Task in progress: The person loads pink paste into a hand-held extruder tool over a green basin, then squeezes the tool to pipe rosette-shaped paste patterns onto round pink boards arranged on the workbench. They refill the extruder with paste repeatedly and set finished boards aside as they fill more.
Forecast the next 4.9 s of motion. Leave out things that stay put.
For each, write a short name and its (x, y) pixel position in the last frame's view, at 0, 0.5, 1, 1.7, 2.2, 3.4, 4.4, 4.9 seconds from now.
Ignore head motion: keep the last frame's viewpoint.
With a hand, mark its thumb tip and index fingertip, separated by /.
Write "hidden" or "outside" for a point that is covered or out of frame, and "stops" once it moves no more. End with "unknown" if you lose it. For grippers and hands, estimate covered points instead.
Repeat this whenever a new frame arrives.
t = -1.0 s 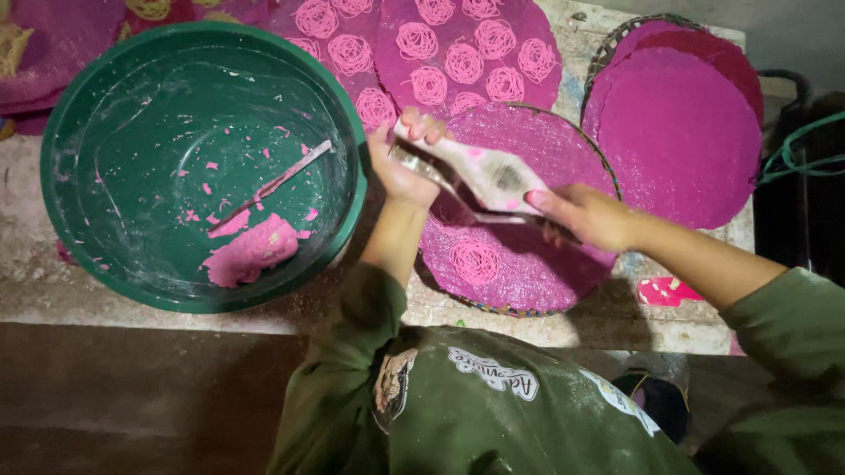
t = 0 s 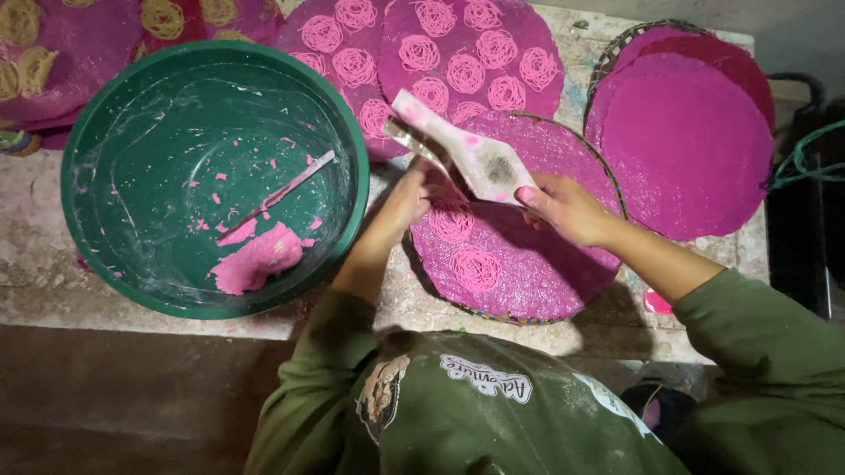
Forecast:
hand-held metal paste extruder: (475, 158) (491, 167) (486, 127) (486, 105) (520, 91) (532, 99) (531, 75) (332, 373)
left hand: (416, 166)/(436, 175) (377, 90)/(421, 97) (385, 65)/(410, 85) (384, 57)/(436, 55) (434, 122)/(432, 105) (445, 30)/(469, 54) (511, 124)/(514, 90) (347, 437)/(367, 402)
right hand: (522, 190)/(522, 208) (550, 175)/(534, 215) (535, 140)/(539, 165) (533, 128)/(539, 152) (563, 125)/(555, 148) (578, 113)/(581, 133) (575, 142)/(578, 126) (432, 369)/(444, 323)

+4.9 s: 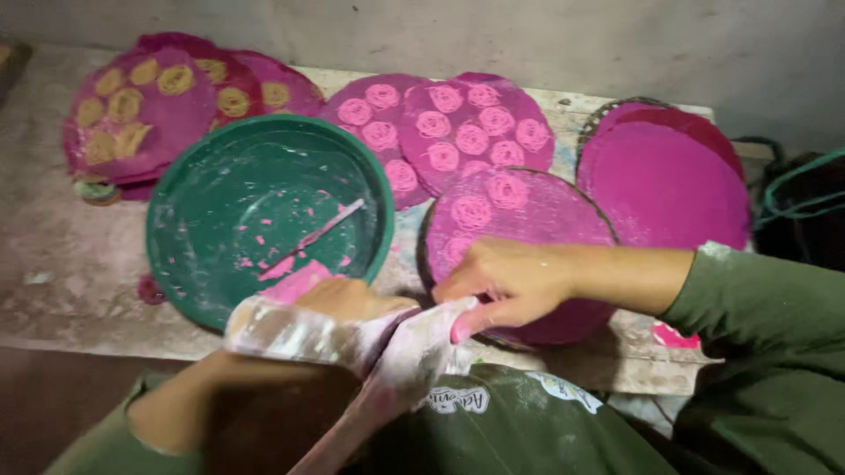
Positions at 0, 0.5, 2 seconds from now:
hand-held metal paste extruder: (376, 350) (284, 269) (187, 254)
left hand: (389, 401)/(404, 380) (249, 320)/(280, 320) (221, 257)/(186, 234)
right hand: (459, 342)/(467, 313) (353, 193)/(333, 183) (356, 327)/(325, 304)

